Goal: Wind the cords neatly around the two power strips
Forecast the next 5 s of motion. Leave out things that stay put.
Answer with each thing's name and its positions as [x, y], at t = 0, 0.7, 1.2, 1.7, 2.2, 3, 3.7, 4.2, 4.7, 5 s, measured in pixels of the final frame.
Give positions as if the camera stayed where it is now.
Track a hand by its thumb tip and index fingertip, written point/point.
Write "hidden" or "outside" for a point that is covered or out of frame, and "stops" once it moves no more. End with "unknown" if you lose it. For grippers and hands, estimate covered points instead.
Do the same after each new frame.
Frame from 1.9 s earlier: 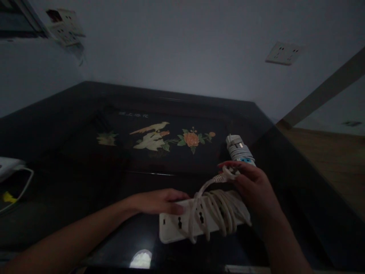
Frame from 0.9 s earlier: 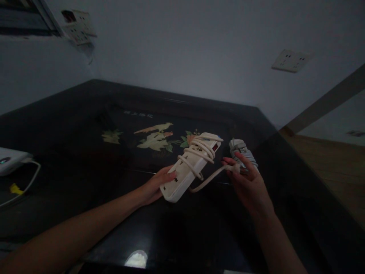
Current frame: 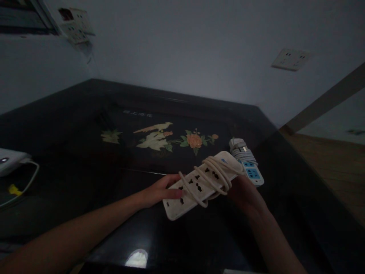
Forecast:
white Philips power strip with cord: [203, 184] [208, 224] [200, 186] [194, 167] [210, 209] [204, 198] [196, 170] [210, 244] [199, 194] [191, 168]
left hand: [184, 194]/[192, 187] [186, 221]/[198, 216] [188, 188]/[194, 186] [179, 175]/[189, 173] [183, 209]/[195, 205] [191, 196]/[195, 195] [174, 179]/[188, 176] [185, 229]/[197, 227] [186, 188]/[191, 190] [179, 169]/[184, 169]
right hand: [222, 168]/[217, 160] [224, 170]/[221, 162] [271, 161]/[265, 157] [241, 162]/[240, 162] [228, 164]/[220, 164] [304, 173]/[315, 167] [232, 167]/[235, 164] [233, 165]/[231, 162] [294, 179]/[300, 173] [278, 164]/[273, 157]

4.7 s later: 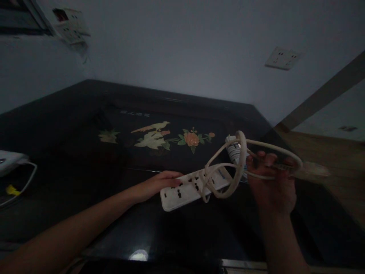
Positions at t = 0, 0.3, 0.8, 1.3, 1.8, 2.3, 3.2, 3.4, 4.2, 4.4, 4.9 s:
white Philips power strip with cord: [196, 187] [188, 164] [184, 154] [176, 146] [171, 141] [180, 152] [184, 158] [185, 158] [185, 157] [185, 158] [188, 162]
left hand: [183, 183]/[189, 185] [176, 165]/[182, 166] [167, 162]/[178, 160] [160, 154]/[168, 154] [157, 150]/[166, 149] [168, 158]/[174, 157] [174, 162]/[179, 163] [175, 163]/[180, 163] [175, 162]/[180, 164] [175, 162]/[180, 163] [176, 166]/[184, 165]
right hand: [281, 169]/[287, 163] [269, 157]/[264, 151] [228, 162]/[224, 159] [239, 165]/[236, 153] [253, 157]/[236, 144] [220, 166]/[221, 155] [214, 166]/[213, 157] [214, 166]/[211, 158] [210, 188]/[200, 192] [203, 191]/[193, 189] [214, 166]/[210, 166]

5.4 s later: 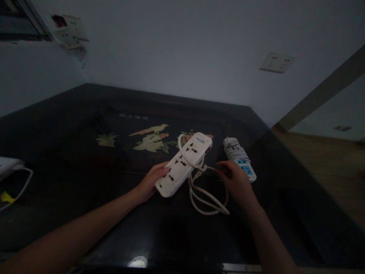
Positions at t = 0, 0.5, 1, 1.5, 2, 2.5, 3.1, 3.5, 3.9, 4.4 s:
white Philips power strip with cord: [185, 164] [185, 165] [186, 165] [186, 167] [188, 169] [188, 168] [188, 169] [188, 169] [189, 171] [190, 175]
left hand: [172, 169]/[180, 167] [172, 170]/[180, 167] [173, 170]/[180, 167] [174, 172]/[181, 169] [175, 173]/[182, 171] [176, 172]/[182, 170] [175, 173]/[182, 170] [176, 174]/[182, 171] [176, 175]/[183, 172] [176, 179]/[183, 172]
right hand: [217, 170]/[216, 166] [201, 176]/[203, 166] [198, 172]/[201, 165] [216, 164]/[226, 159] [225, 165]/[230, 155] [224, 164]/[223, 158] [217, 165]/[219, 164] [222, 161]/[225, 160] [229, 158]/[231, 159] [236, 155]/[236, 157]

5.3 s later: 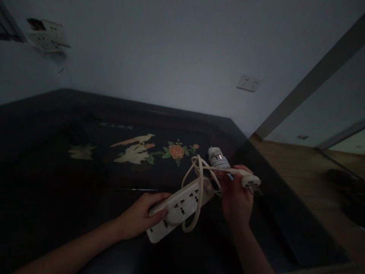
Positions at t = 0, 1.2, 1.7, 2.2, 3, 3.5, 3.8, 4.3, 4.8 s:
white Philips power strip with cord: [180, 209] [165, 176] [165, 174] [158, 167] [166, 175] [163, 169] stops
left hand: [169, 209]/[179, 199] [157, 180]/[163, 177] [152, 180]/[159, 181] [148, 176]/[154, 173] [153, 177]/[165, 175] [157, 176]/[159, 170] [157, 177]/[155, 169] stops
right hand: [235, 173]/[237, 170] [203, 196]/[203, 190] [237, 172]/[232, 168] [246, 172]/[239, 167] [260, 172]/[250, 168] [230, 168]/[225, 163] [214, 171]/[210, 168] [209, 170]/[204, 171] [203, 173]/[204, 171]

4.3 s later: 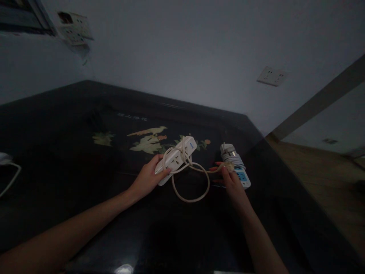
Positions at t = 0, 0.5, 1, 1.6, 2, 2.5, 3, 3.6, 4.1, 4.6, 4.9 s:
white Philips power strip with cord: [176, 160] [176, 160] [179, 166] [181, 170] [181, 171] [183, 173] [183, 173] [185, 170] [183, 167] [182, 166] [185, 171]
left hand: [171, 168]/[170, 160] [171, 169]/[170, 160] [173, 176]/[174, 168] [174, 182]/[177, 170] [175, 184]/[177, 171] [175, 186]/[178, 169] [175, 182]/[177, 169] [173, 179]/[175, 168] [172, 175]/[174, 166] [171, 174]/[172, 164] [174, 177]/[175, 165]
right hand: [221, 165]/[215, 166] [215, 168]/[216, 166] [211, 162]/[208, 158] [193, 170]/[186, 168] [193, 176]/[187, 174] [190, 173]/[187, 176] [211, 156]/[211, 151] [214, 155]/[200, 158] unknown

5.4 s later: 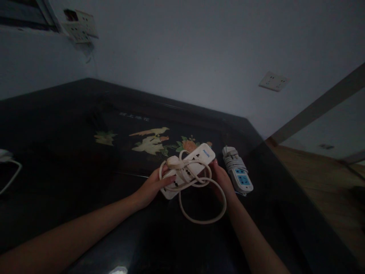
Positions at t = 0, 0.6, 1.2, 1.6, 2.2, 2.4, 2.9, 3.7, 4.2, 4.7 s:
white Philips power strip with cord: [188, 170] [192, 173] [177, 157] [171, 153] [173, 151] [174, 149] [183, 155] [188, 163] [193, 172] [196, 180]
left hand: [178, 178]/[180, 167] [181, 190]/[186, 170] [174, 168]/[172, 156] [170, 162]/[167, 153] [171, 164]/[166, 151] [171, 164]/[165, 149] [176, 173]/[173, 155] [177, 182]/[181, 160] [174, 185]/[186, 166] [176, 191]/[190, 174]
right hand: [212, 159]/[201, 163] [211, 162]/[209, 160] [217, 170]/[208, 165] [205, 185]/[199, 183] [208, 175]/[214, 182] [215, 167]/[221, 181] [224, 169]/[225, 152] [230, 163]/[226, 151] [225, 166]/[223, 155] [217, 181]/[223, 173]

